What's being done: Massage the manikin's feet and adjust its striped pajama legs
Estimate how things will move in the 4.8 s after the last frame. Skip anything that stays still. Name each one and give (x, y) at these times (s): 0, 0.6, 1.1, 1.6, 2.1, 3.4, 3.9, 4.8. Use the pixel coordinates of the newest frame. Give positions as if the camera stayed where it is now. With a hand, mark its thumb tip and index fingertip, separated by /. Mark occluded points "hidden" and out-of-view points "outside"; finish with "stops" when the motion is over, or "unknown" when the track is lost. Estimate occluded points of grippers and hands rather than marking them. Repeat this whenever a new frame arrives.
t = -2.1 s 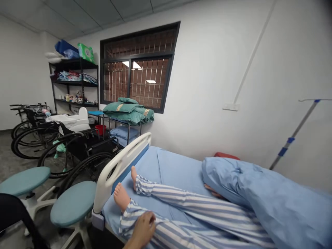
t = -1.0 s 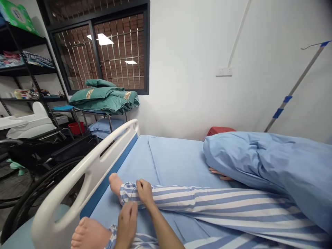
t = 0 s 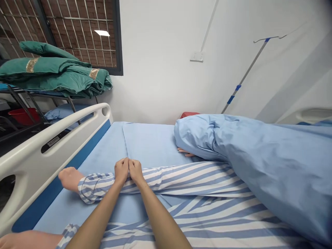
left hand: (125, 159)/(127, 166) (144, 158)/(145, 165) (161, 158)/(161, 165) (178, 156)/(179, 164) (194, 155)/(196, 162) (115, 168)/(113, 176) (112, 168)/(115, 174) (145, 157)/(148, 168)
right hand: (129, 159)/(127, 169) (149, 156)/(148, 166) (164, 155)/(164, 164) (184, 154)/(186, 163) (201, 154)/(200, 163) (207, 158)/(206, 163) (113, 168)/(114, 178) (151, 158)/(153, 169)

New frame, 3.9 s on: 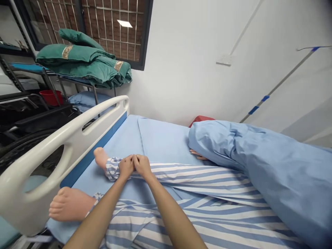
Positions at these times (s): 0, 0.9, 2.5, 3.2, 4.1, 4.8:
left hand: (134, 155)/(134, 161) (165, 151)/(166, 161) (218, 163)/(217, 170) (142, 153)/(141, 160) (144, 150)/(146, 156) (165, 152)/(165, 158)
right hand: (136, 155)/(135, 164) (171, 153)/(171, 163) unknown

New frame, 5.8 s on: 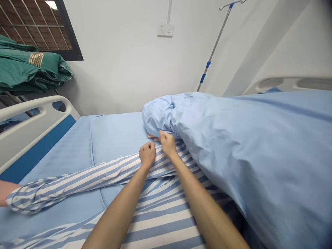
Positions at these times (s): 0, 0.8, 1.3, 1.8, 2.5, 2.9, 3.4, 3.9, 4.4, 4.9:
left hand: (152, 143)/(152, 149) (35, 226)/outside (23, 246)/(35, 242) (17, 248)/(33, 239) (25, 238)/outside (52, 230)/(52, 248) (93, 226)/(87, 246) (133, 218)/(127, 237) (165, 210)/(161, 228) (176, 203)/(182, 218)
right hand: (161, 133)/(158, 142) (158, 143)/(158, 146) (94, 243)/outside outside (39, 235)/outside (71, 230)/(78, 248) (106, 226)/(111, 247) (149, 222)/(148, 239) (181, 218)/(176, 229) (211, 199)/(200, 207)

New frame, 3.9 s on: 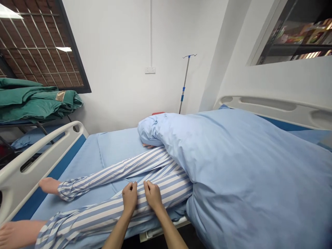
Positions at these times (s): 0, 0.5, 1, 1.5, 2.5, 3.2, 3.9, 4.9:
left hand: (135, 183)/(133, 193) (151, 178)/(150, 187) (157, 175)/(161, 184) (116, 191)/(119, 204) (80, 202)/(83, 208) (88, 191)/(92, 199) (113, 189)/(111, 199) (153, 179)/(152, 187)
right hand: (143, 181)/(143, 191) (158, 178)/(157, 186) (172, 169)/(170, 176) (169, 172)/(170, 177) (109, 193)/(114, 202) unknown

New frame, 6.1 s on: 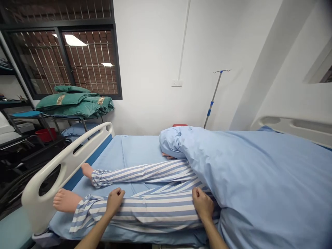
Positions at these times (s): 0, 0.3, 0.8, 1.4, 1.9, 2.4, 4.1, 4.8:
left hand: (124, 191)/(120, 197) (106, 193)/(102, 199) (106, 195)/(106, 200) (102, 187)/(104, 197) (117, 187)/(118, 196) (131, 190)/(129, 200) (166, 193)/(164, 199) (111, 195)/(113, 198)
right hand: (195, 189)/(196, 196) (194, 189)/(195, 195) (165, 186)/(165, 193) (106, 189)/(103, 200) (120, 187)/(119, 197) (138, 189)/(138, 200) (193, 189)/(193, 195) (190, 190)/(191, 195)

